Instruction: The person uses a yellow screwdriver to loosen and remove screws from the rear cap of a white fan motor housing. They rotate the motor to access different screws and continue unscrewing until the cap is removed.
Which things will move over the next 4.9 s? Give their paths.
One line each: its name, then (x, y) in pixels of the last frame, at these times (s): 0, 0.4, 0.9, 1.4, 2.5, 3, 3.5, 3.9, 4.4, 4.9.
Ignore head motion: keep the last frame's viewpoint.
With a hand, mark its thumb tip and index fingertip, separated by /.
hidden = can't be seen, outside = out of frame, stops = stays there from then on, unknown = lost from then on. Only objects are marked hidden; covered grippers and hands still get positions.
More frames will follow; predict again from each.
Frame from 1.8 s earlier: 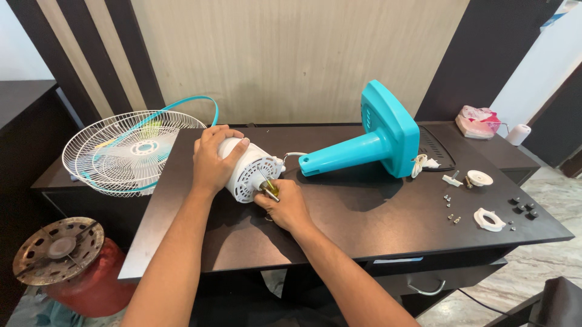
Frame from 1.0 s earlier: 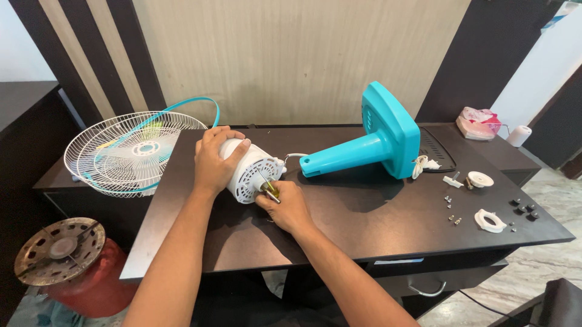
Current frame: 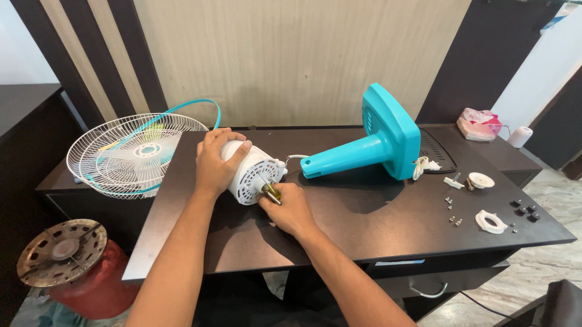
right hand: (261, 199)/(263, 200) (259, 196)/(265, 203) (259, 199)/(263, 200) (260, 201)/(264, 198) (260, 197)/(262, 200) (260, 200)/(262, 199) (259, 199)/(262, 198) (260, 200)/(265, 191) (260, 201)/(269, 185) (269, 207)/(277, 206)

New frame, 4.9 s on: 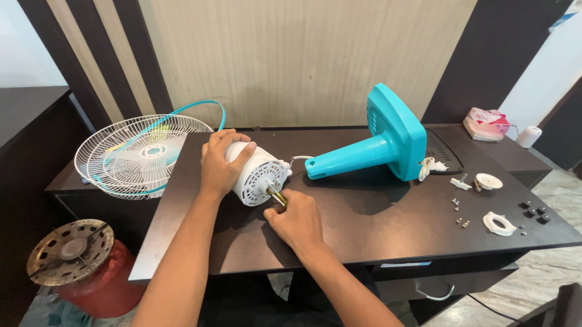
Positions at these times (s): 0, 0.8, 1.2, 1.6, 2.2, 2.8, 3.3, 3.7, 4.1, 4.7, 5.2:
yellow screwdriver: (278, 196) (394, 205) (493, 224) (491, 224) (488, 222) (503, 215) (312, 203) (298, 198) stops
left hand: (253, 148)/(246, 141) (252, 149)/(245, 143) (253, 149)/(248, 143) (256, 148)/(251, 142) (255, 148)/(249, 141) (255, 148)/(249, 141) (256, 149)/(250, 142) (256, 149)/(250, 142) (256, 148)/(250, 142) (257, 149)/(251, 142) (239, 137)/(234, 135)
right hand: (273, 208)/(282, 207) (380, 207)/(382, 202) (478, 224)/(487, 219) (480, 226)/(487, 223) (481, 228)/(483, 217) (477, 211)/(483, 210) (293, 211)/(296, 198) (284, 217)/(284, 198) (283, 218)/(280, 202) (279, 212)/(284, 208) (281, 210)/(284, 204)

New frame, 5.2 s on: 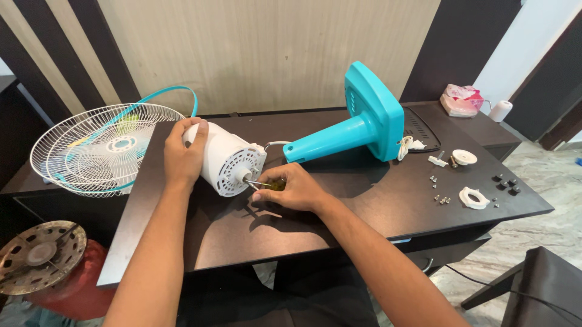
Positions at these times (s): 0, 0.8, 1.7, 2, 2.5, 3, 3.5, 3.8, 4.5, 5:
yellow screwdriver: (271, 184) (272, 179) (273, 177) (274, 177) (282, 179) (274, 195) stops
right hand: (254, 197)/(258, 191) (254, 191)/(261, 189) (254, 187)/(261, 180) (255, 188)/(261, 181) (261, 185)/(271, 182) (261, 178)/(271, 166) (244, 178)/(263, 135) (245, 175)/(270, 130) (249, 178)/(262, 142) (256, 156)/(264, 134)

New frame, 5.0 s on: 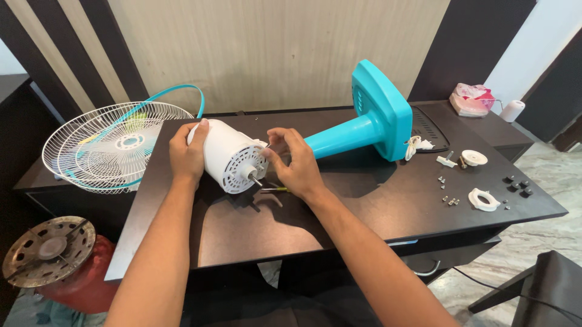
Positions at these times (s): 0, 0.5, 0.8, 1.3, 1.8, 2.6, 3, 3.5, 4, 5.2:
yellow screwdriver: (283, 189) (283, 189) (283, 189) (283, 189) (283, 189) (283, 189) (290, 187) (272, 157) (293, 116) (280, 113)
left hand: (204, 122)/(206, 127) (205, 123)/(207, 128) (204, 122)/(207, 131) (205, 124)/(211, 128) (212, 128)/(216, 127) (205, 119)/(203, 126) (220, 132)/(220, 121) (227, 126)/(219, 121) (243, 160)/(243, 138) (249, 159)/(242, 134)
right hand: (262, 155)/(270, 133) (240, 188)/(244, 143) (240, 183)/(246, 144) (239, 182)/(246, 145) (231, 174)/(234, 149) (270, 180)/(273, 168) (266, 181)/(264, 173) (276, 142)/(268, 123) (274, 133)/(271, 134) (262, 125)/(307, 77)

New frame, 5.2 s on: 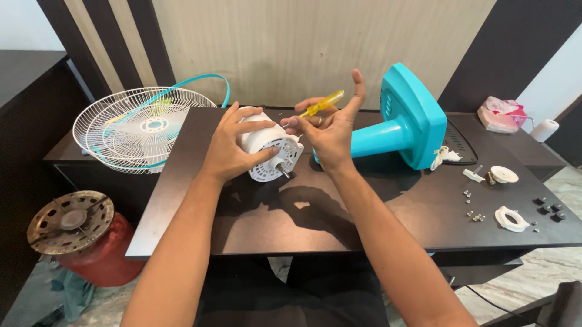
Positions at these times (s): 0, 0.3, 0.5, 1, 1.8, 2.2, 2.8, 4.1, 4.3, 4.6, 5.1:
yellow screwdriver: (316, 109) (304, 111) (292, 116) (275, 114) (247, 126) (268, 152) (280, 141) (284, 149) (293, 152) (298, 156) (298, 160)
right hand: (294, 119)/(346, 74) (286, 122)/(318, 80) (279, 124)/(308, 82) (273, 128)/(278, 83) (264, 137)/(251, 109) (274, 153)/(290, 155) (287, 141)/(301, 125) (287, 146)/(291, 138) (290, 148)/(295, 140) (292, 152)/(299, 144) (289, 156)/(293, 147)

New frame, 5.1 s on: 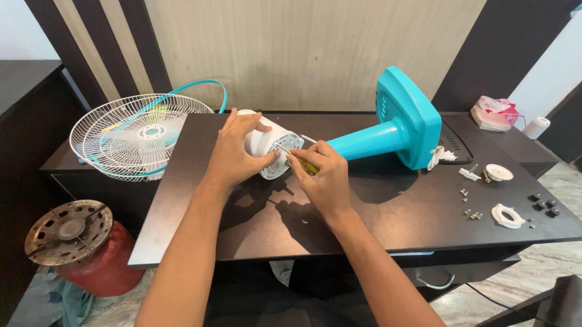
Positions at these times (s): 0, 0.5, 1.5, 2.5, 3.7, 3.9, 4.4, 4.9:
yellow screwdriver: (302, 163) (306, 163) hidden (305, 160) (301, 142) (293, 139) (291, 142) (327, 130)
left hand: (276, 155)/(266, 129) (275, 152)/(264, 136) (273, 154)/(268, 143) (274, 153)/(269, 141) (276, 152)/(268, 144) (275, 152)/(267, 145) (276, 154)/(267, 146) (263, 128)/(257, 122)
right hand: (289, 159)/(293, 150) (290, 157)/(291, 146) (299, 142)/(295, 137) (286, 153)/(285, 150) (285, 149)/(286, 124) (286, 146)/(283, 129) (284, 146)/(286, 134) (311, 126)/(311, 120)

